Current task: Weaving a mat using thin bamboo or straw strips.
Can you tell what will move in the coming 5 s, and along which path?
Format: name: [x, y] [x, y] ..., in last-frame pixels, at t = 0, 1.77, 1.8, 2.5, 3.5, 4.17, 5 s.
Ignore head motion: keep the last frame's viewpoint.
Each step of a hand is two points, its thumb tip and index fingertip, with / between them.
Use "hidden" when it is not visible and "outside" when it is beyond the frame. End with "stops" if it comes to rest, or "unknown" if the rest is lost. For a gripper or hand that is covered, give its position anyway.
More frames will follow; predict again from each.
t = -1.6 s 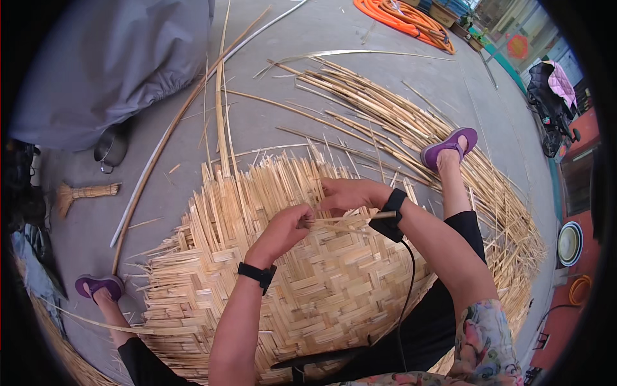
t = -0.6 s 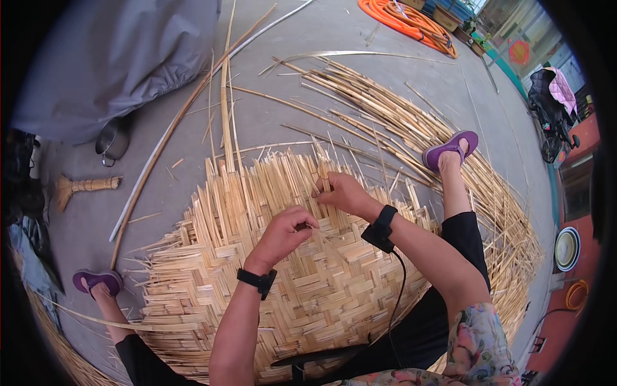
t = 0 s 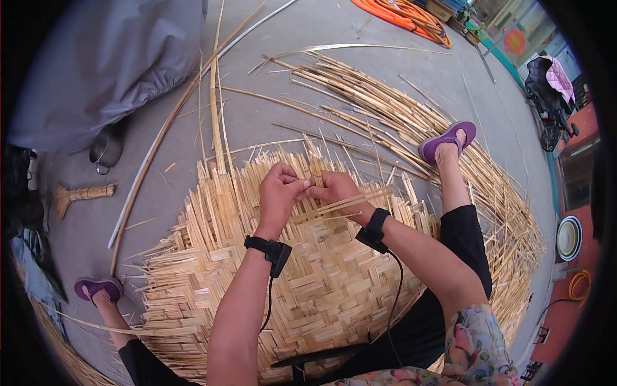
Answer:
left hand: [307, 181]/[299, 177] [309, 218]/[309, 211] [308, 212]/[309, 207] [321, 248]/[299, 211] [335, 223]/[339, 220] [336, 201]/[336, 202] [356, 242]/[342, 208]
right hand: [306, 192]/[314, 191] [323, 207]/[326, 199] [324, 209]/[326, 201] [341, 200]/[346, 197] [364, 170]/[375, 178] [350, 204]/[347, 186] [343, 185]/[351, 178]

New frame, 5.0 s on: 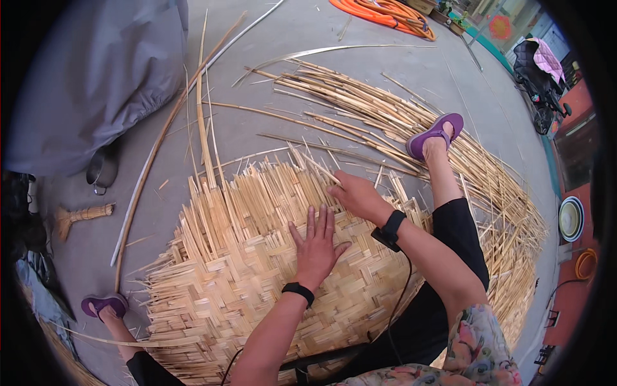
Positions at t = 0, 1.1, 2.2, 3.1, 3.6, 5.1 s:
left hand: [348, 244]/[331, 211] [243, 262]/[213, 252] [268, 216]/[261, 209] [299, 260]/[272, 235] [246, 260]/[198, 247] [368, 350]/[374, 339]
right hand: [330, 190]/[338, 182] [272, 250]/[282, 242] [323, 332]/[321, 324] [341, 245]/[335, 220] [314, 312]/[307, 301] [448, 344]/[450, 342]

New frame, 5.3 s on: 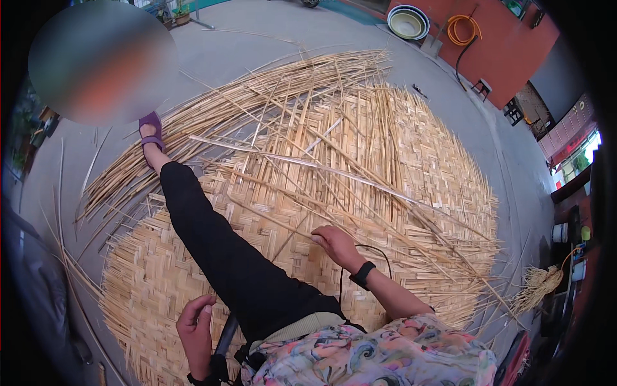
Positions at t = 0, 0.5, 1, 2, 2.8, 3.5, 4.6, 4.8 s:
short thin bamboo strip: hidden hidden [316, 219] [245, 296] [224, 264] stops
long thin bamboo strip: hidden hidden hidden hidden hidden [222, 269] [208, 280] [209, 282]
brownish bamboo strip: [280, 223] [280, 238] stops
left hand: [205, 308]/[206, 298] [216, 314]/[217, 306] [229, 315]/[230, 304] [244, 294]/[235, 276] [275, 305]/[273, 297] [150, 287]/[145, 281] [157, 302]/[150, 301] [149, 311]/[142, 309]
right hand: [321, 233]/[322, 228] [348, 202]/[347, 195] [335, 227]/[336, 225] [282, 284]/[276, 281] [322, 239]/[318, 234] [297, 254]/[294, 247] [274, 247]/[282, 242] [277, 243]/[284, 239]

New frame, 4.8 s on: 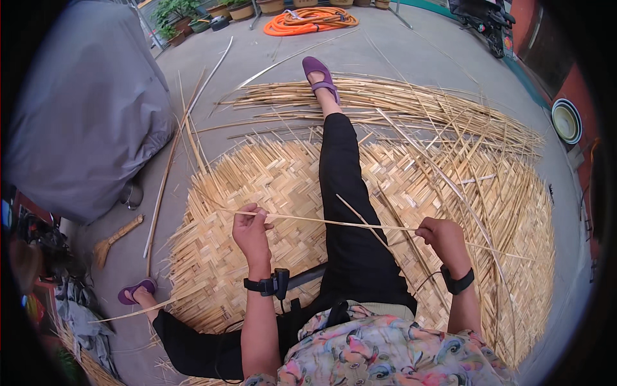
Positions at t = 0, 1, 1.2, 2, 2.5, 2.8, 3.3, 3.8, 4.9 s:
short thin bamboo strip: [365, 223] [365, 223] [365, 223] [365, 223] [365, 223] [365, 223] [369, 236] [331, 230] [241, 258]
long thin bamboo strip: [347, 224] [375, 231] [384, 213] [365, 262] [370, 253] [317, 236] [287, 235] [244, 236] [205, 267]
left hand: [263, 210]/[255, 205] [269, 252]/[269, 255] [281, 262]/[277, 261] [331, 277]/[332, 252] [356, 231]/[350, 227] [346, 233]/[345, 226] [315, 237]/[319, 230] [306, 233]/[311, 225] [261, 255]/[257, 249]
right hand: [419, 232]/[425, 233] [327, 246]/[316, 244] [305, 279]/[299, 274] [394, 267]/[385, 248] [397, 273]/[396, 266] [395, 276]/[395, 268] [406, 287]/[409, 282] [367, 239]/[365, 223] [302, 265]/[300, 258]

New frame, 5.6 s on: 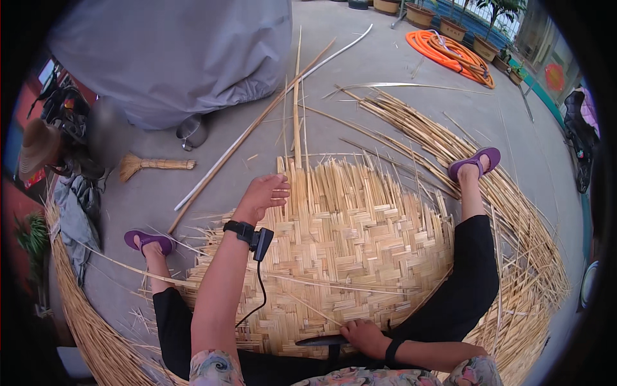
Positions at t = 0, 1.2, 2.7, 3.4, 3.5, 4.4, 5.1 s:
dark-bladed knife: [333, 341] [318, 209] hidden [349, 349] stops
wide bamboo strip: [296, 111] [290, 132] [435, 249] [317, 240] [315, 234] [392, 233] [348, 235]
left hand: [281, 174]/[286, 179] [294, 155]/[289, 150] [361, 335]/[363, 321] [323, 287]/[326, 279] [330, 294]/[333, 286] [325, 313]/[324, 308] [311, 281]/[308, 274]
right hand: [352, 337]/[348, 331] [345, 231]/[331, 213] [401, 313]/[394, 302] [365, 294]/[359, 296] [368, 293]/[362, 293] [400, 289]/[392, 288] [368, 293]/[363, 296]

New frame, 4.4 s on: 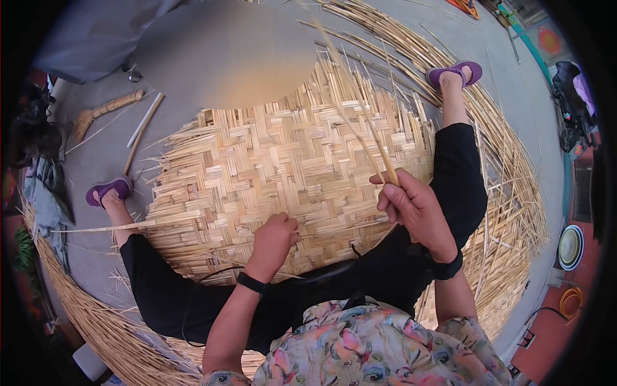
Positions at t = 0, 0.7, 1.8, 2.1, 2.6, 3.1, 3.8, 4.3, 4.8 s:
wide bamboo strip: [366, 121] [312, 128] [251, 167] [230, 151] [389, 89] [349, 95] [472, 57] [298, 37] [208, 111]
left hand: [296, 230]/[294, 223] [271, 187]/[266, 178] [295, 201]/[295, 189] [291, 190]/[288, 182] [258, 100]/[244, 103] [244, 96]/[244, 81] [274, 94]/[268, 93] [281, 85]/[288, 72] [250, 93]/[230, 81]
right hand: [382, 192]/[371, 191] [343, 200]/[337, 204] [319, 224]/[314, 231] [306, 218]/[300, 222] [354, 165]/[346, 166] [343, 173]/[335, 175] [460, 76]/[442, 72] [307, 75]/[302, 77] [306, 99]/[311, 97]

